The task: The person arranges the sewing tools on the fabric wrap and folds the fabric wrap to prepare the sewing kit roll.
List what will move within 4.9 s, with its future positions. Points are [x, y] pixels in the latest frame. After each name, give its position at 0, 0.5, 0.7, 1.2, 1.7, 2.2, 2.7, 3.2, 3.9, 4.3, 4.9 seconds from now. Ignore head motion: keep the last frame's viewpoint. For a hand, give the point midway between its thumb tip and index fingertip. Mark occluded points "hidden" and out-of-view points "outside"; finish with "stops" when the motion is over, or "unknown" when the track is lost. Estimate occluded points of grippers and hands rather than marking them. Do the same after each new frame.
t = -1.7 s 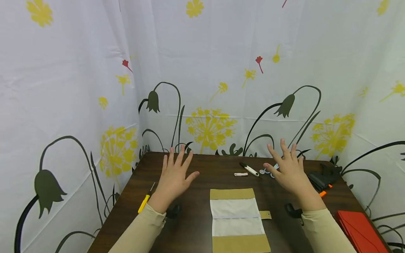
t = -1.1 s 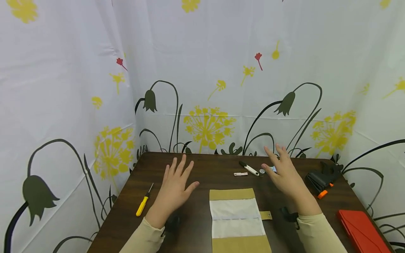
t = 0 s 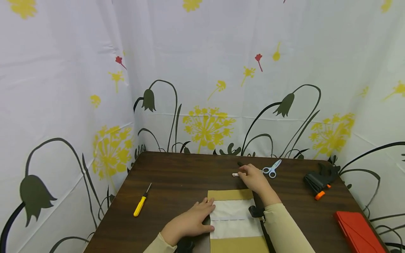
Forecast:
tan and white fabric wrap: [235, 220] [234, 214] [234, 212] [234, 213] [233, 212] [230, 206] [228, 203] stops
small white needle packet: [236, 174] [237, 175] [236, 175] [236, 177] [234, 171] [223, 178] [217, 183] [216, 186] [216, 189] [214, 191] [213, 194]
left hand: [208, 215] [207, 208] [207, 206] [207, 205] [206, 205] [205, 202] [203, 199] stops
right hand: [230, 171] [230, 173] [229, 175] [230, 177] [227, 174] [215, 180] [209, 183] [207, 186] [207, 185] [205, 188] [205, 193]

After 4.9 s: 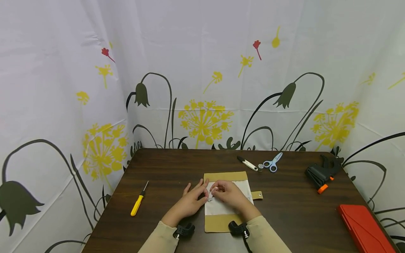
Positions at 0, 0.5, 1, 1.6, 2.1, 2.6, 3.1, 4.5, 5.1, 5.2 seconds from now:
small silver needle threader: [261, 166] [261, 166] [261, 166] [261, 166] [261, 166] [261, 166] [261, 166] [261, 168] [236, 169] [231, 172]
right hand: [203, 190] [202, 192] [202, 189] [208, 180] [245, 165] [257, 163] [252, 165] [254, 163] [231, 164] [226, 167]

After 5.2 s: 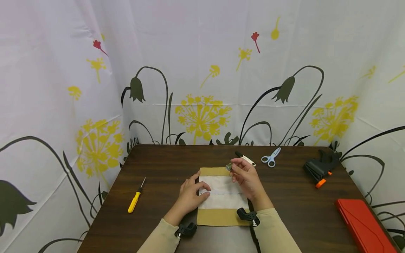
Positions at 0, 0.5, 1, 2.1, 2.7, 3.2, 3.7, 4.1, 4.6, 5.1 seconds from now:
small silver needle threader: [229, 168] [219, 177] [216, 182] [213, 189] [214, 189] [214, 191] stops
right hand: [224, 163] [212, 174] [209, 178] [206, 184] [207, 186] [206, 188] [206, 188] [205, 188] stops

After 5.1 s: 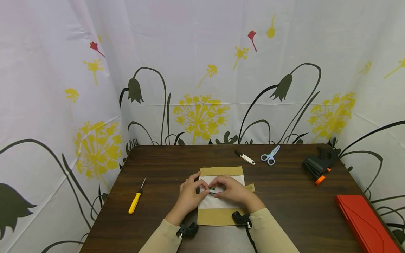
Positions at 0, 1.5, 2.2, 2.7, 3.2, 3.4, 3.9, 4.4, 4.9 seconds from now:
tan and white fabric wrap: [223, 194] [223, 194] [222, 191] [217, 188] stops
white thread snips with black cap: [246, 157] [246, 157] [246, 157] [245, 157] [248, 161] [249, 163] [249, 164] [252, 161] [259, 158]
right hand: [203, 190] [216, 171] [248, 159] [244, 162] [244, 163] [245, 164] [246, 167] [249, 162] [255, 153]

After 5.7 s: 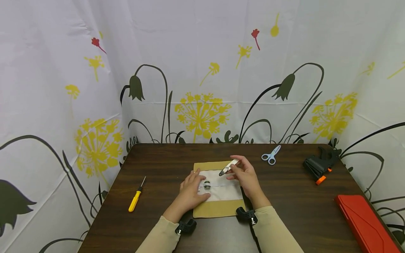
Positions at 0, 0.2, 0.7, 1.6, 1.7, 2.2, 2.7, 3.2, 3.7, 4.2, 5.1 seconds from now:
white thread snips with black cap: [228, 167] [228, 170] [226, 172] [224, 174] [223, 175] [219, 179] [217, 185] stops
right hand: [223, 161] [223, 162] [222, 163] [221, 165] [220, 166] [215, 168] [211, 173] [211, 175] [211, 177] [211, 177] [263, 157]

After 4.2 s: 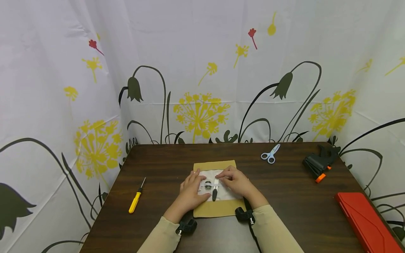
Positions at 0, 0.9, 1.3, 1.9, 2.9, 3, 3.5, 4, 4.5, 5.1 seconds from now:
light blue scissors: [271, 154] [271, 154] [270, 154] [271, 156] [276, 160] [274, 161] [266, 157] [241, 162] [237, 165] [235, 169]
right hand: [210, 177] [262, 156] [263, 158] [263, 161] [268, 164] [268, 162] [263, 152] [240, 154] [235, 158] [231, 161]

